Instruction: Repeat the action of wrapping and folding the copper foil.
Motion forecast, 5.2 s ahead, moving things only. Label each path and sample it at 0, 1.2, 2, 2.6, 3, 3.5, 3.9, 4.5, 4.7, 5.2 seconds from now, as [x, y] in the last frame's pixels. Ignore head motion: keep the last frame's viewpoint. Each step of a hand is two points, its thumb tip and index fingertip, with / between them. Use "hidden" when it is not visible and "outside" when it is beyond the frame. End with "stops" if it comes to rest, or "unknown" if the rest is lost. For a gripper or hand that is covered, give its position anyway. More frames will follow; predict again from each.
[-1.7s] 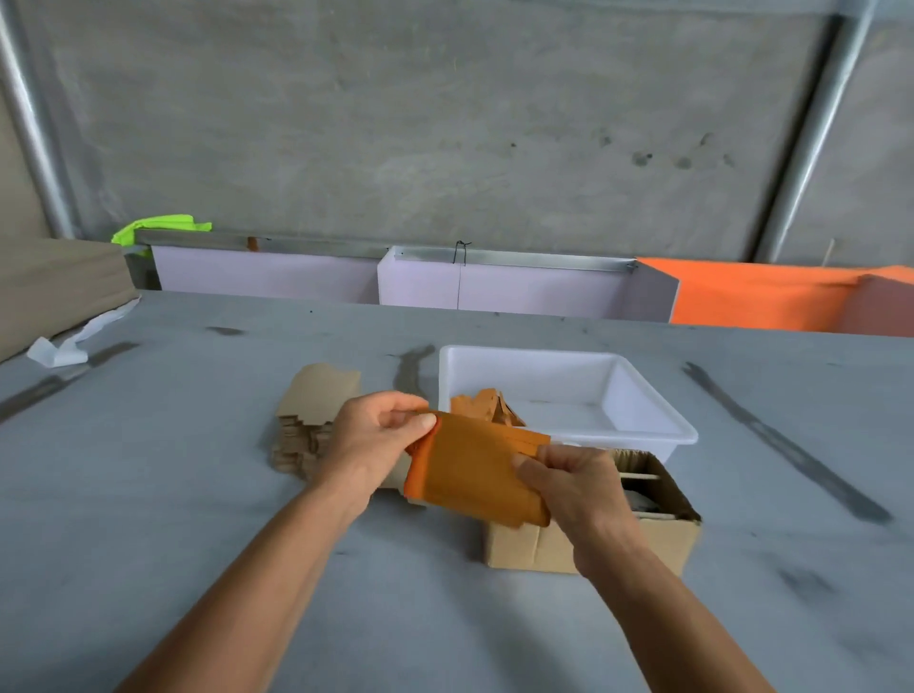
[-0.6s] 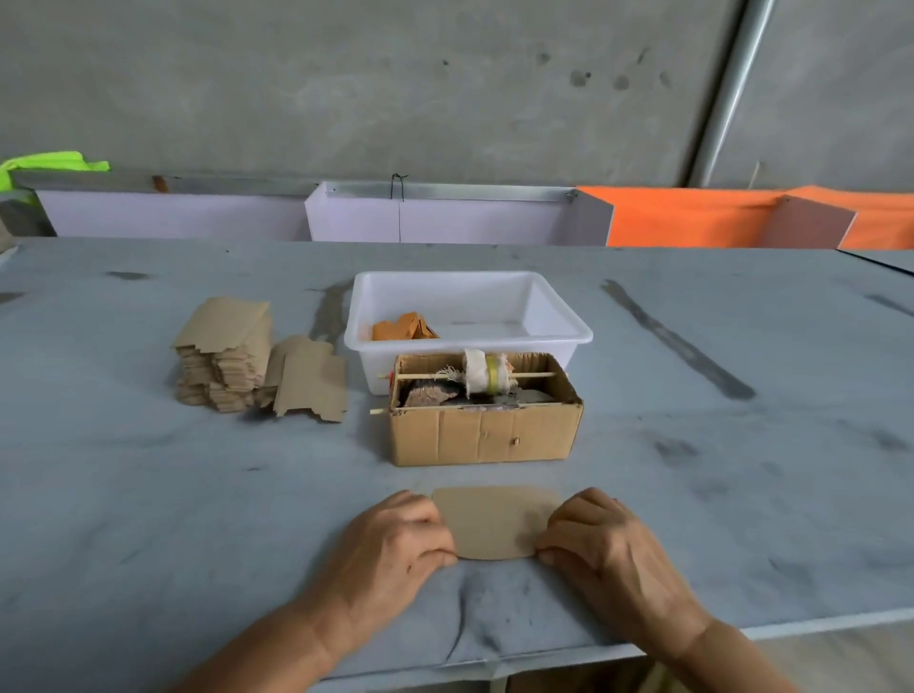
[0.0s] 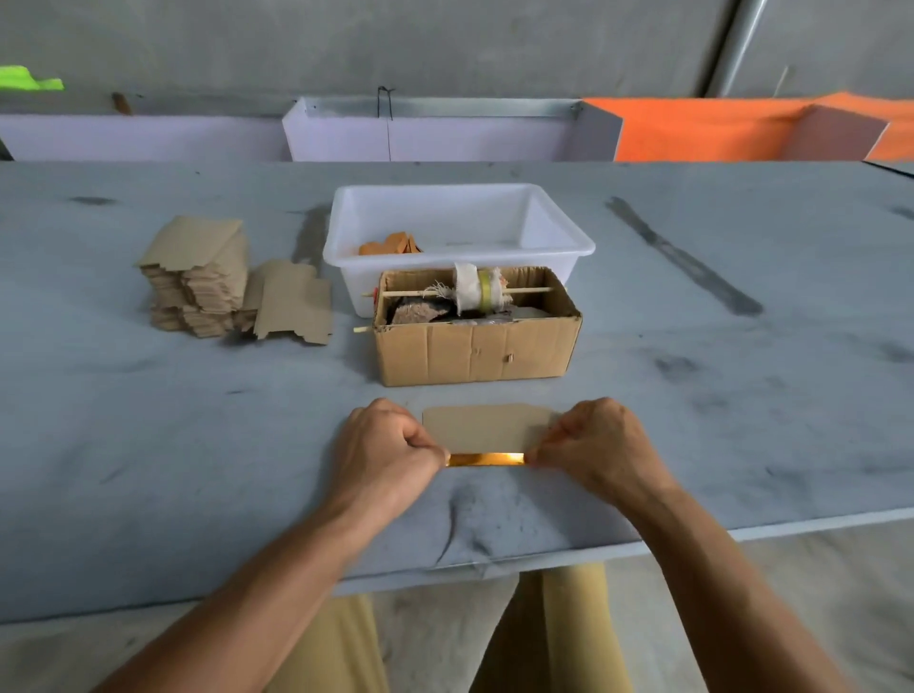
copper foil card blank: [487, 434] [490, 431] [481, 433] [466, 443] [469, 447] [477, 447] [476, 448] [460, 446] [454, 421] [464, 371]
left hand: [439, 448]/[435, 459] [431, 484]/[457, 477] [466, 420]/[450, 383] [440, 402]/[448, 400] [431, 413]/[440, 418] [422, 447]/[426, 451] [452, 407]/[461, 401] [405, 420]/[436, 387] [446, 444]/[435, 386] [407, 369]/[407, 364]
right hand: [531, 449]/[544, 454] [561, 502]/[527, 488] [506, 414]/[500, 402] [489, 401]/[477, 397] [500, 414]/[493, 421] [517, 428]/[490, 434] [504, 420]/[469, 420] [499, 468]/[499, 447] [513, 441]/[513, 445] [530, 360]/[538, 341]

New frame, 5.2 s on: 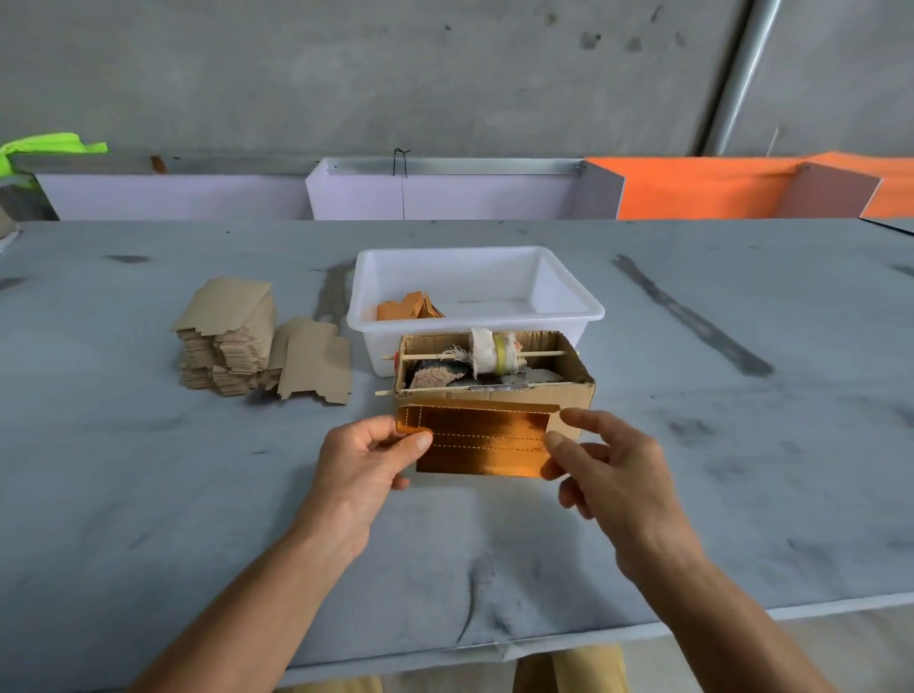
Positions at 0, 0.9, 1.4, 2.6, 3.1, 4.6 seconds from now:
copper foil card blank: [483, 439] [486, 418] [481, 426] [478, 418] [482, 414] [490, 436]
left hand: [426, 435]/[428, 431] [449, 431]/[449, 435] [448, 442]/[448, 430] [457, 426]/[450, 424] [402, 391]/[449, 403] [486, 470]/[475, 442]
right hand: [547, 430]/[554, 410] [522, 436]/[519, 438] [523, 453]/[532, 450] [511, 434]/[507, 436] [537, 424]/[521, 424] [483, 471]/[480, 478]

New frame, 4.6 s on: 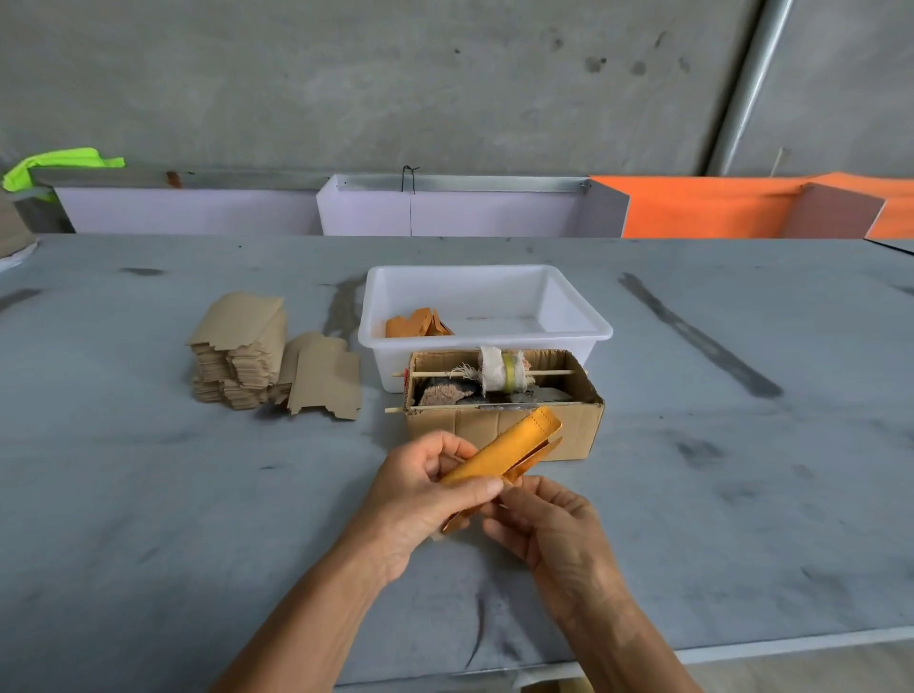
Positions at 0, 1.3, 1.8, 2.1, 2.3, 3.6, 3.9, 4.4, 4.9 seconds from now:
copper foil card blank: [500, 456] [456, 432] [465, 442] [469, 441] [476, 440] [486, 432] [476, 427] [468, 435] [464, 427]
left hand: [496, 489]/[485, 461] [445, 446]/[436, 440] [453, 452]/[447, 451] [458, 452]/[452, 453] [464, 449]/[460, 447] [480, 442]/[467, 433] [476, 437]/[458, 437] [466, 446]/[459, 439] [468, 437]/[468, 425]
right hand: [492, 490]/[490, 498] [547, 370]/[536, 373] [503, 397]/[526, 378] [508, 396]/[531, 374] [512, 394]/[529, 374] [518, 408]/[535, 403] [518, 428]/[527, 426] [537, 430]/[525, 424] [499, 445]/[500, 429]

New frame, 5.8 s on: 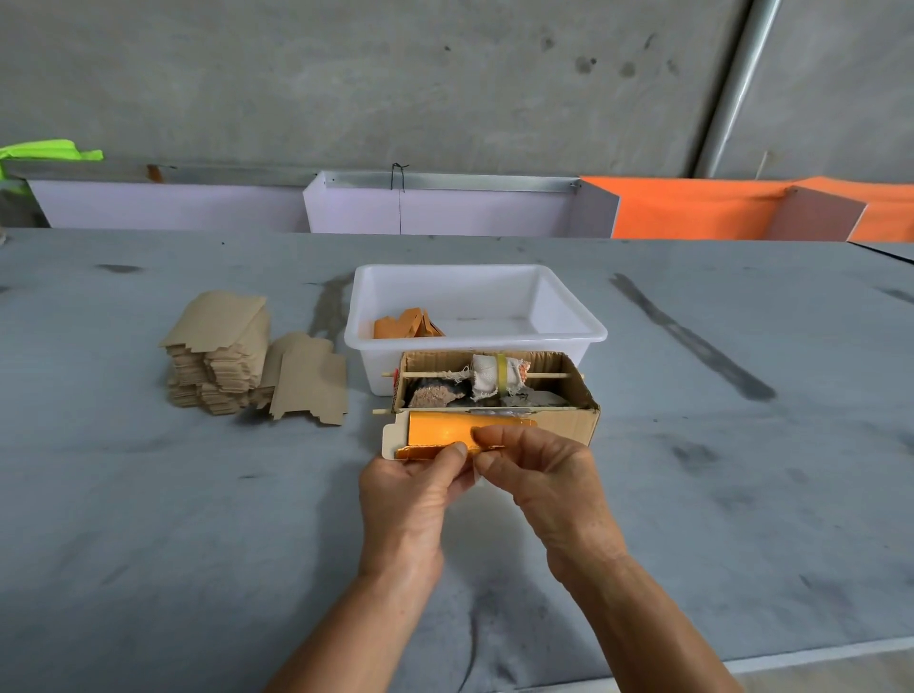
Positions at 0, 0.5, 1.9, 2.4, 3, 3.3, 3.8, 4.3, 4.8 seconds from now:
copper foil card blank: [451, 433] [445, 445] [460, 438] [474, 451] [477, 464] [482, 467] [483, 463] [474, 465] [475, 460]
left hand: [461, 445]/[462, 432] [466, 446]/[474, 440] [459, 424]/[433, 427] [478, 447]/[456, 452] [484, 459]/[455, 451] [492, 462]/[469, 455] [488, 471]/[473, 466] [450, 465]/[454, 471] [458, 467]/[447, 475]
right hand: [471, 457]/[469, 434] [469, 470]/[469, 448] [451, 478]/[477, 450] [465, 480]/[488, 454] [489, 486]/[486, 466] [477, 473]/[485, 459] [488, 459]/[495, 467] [478, 471]/[487, 471] [485, 464]/[495, 464]

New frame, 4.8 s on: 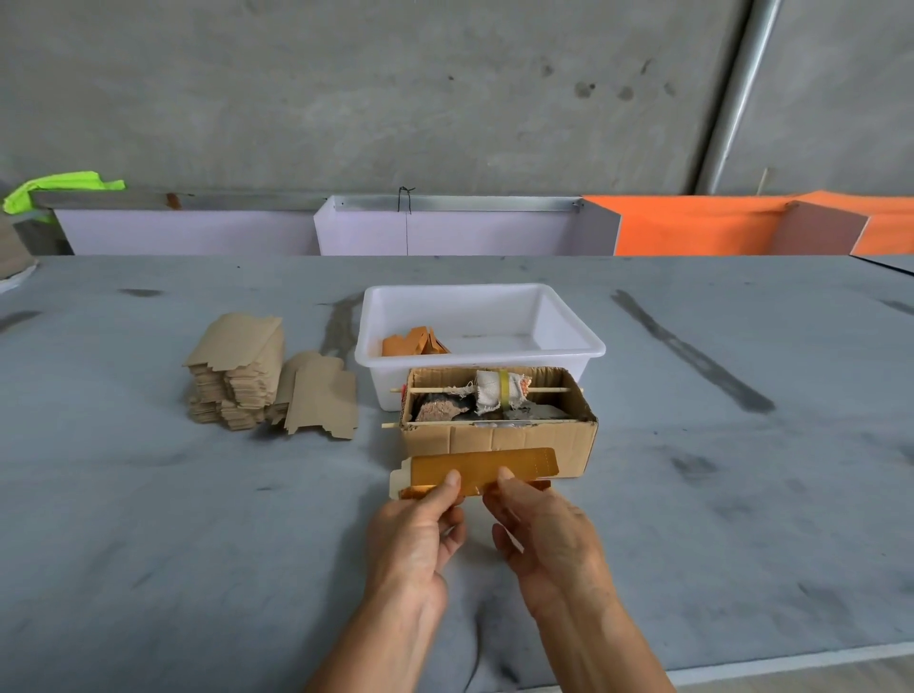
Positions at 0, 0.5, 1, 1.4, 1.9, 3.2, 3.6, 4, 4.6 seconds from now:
copper foil card blank: [478, 470] [486, 468] [466, 404] [416, 314] [411, 308] [411, 342] stops
copper foil card blank: [323, 397] [323, 397] [323, 397] [323, 397] [323, 397] [328, 397] [380, 402] [462, 443] [490, 537]
left hand: [463, 477]/[453, 485] [449, 482]/[443, 480] [415, 422]/[412, 423] [388, 346]/[384, 342] [381, 325]/[375, 306] [284, 359]/[281, 345] [323, 352]/[319, 340] [410, 402]/[411, 393] [462, 571]/[443, 580]
right hand: [489, 474]/[498, 474] [517, 454]/[520, 466] [496, 368]/[495, 385] [427, 334]/[420, 336] [420, 321]/[423, 312] [326, 449]/[324, 439] [394, 375]/[410, 404] [491, 404]/[488, 402] [533, 576]/[538, 583]

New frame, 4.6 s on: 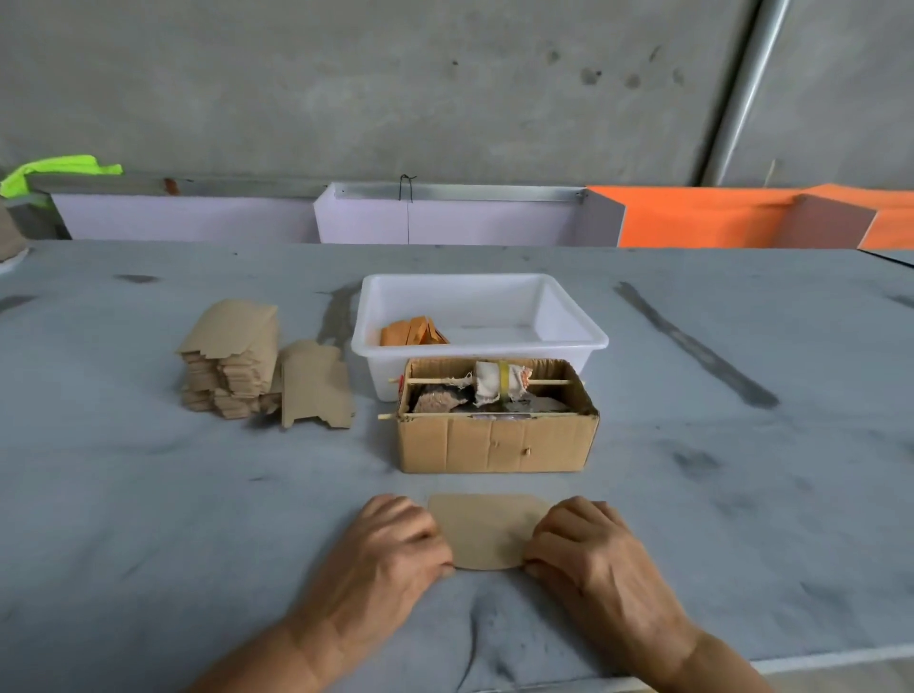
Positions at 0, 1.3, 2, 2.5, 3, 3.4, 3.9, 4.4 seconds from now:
copper foil card blank: [487, 530] [486, 524] [493, 523] [492, 508] [493, 520] [482, 533] [481, 539] [487, 545]
left hand: [458, 566]/[438, 574] [431, 537]/[436, 531] [438, 583]/[468, 572] [469, 497]/[462, 466] [474, 505]/[459, 474] [446, 495]/[446, 495] [454, 499]/[454, 499] [412, 539]/[417, 552]
right hand: [530, 571]/[535, 579] [539, 553]/[540, 549] [531, 584]/[510, 584] [504, 510]/[512, 476] [512, 535]/[510, 486] [516, 502]/[508, 492] [515, 509]/[504, 506] [533, 523]/[525, 538]

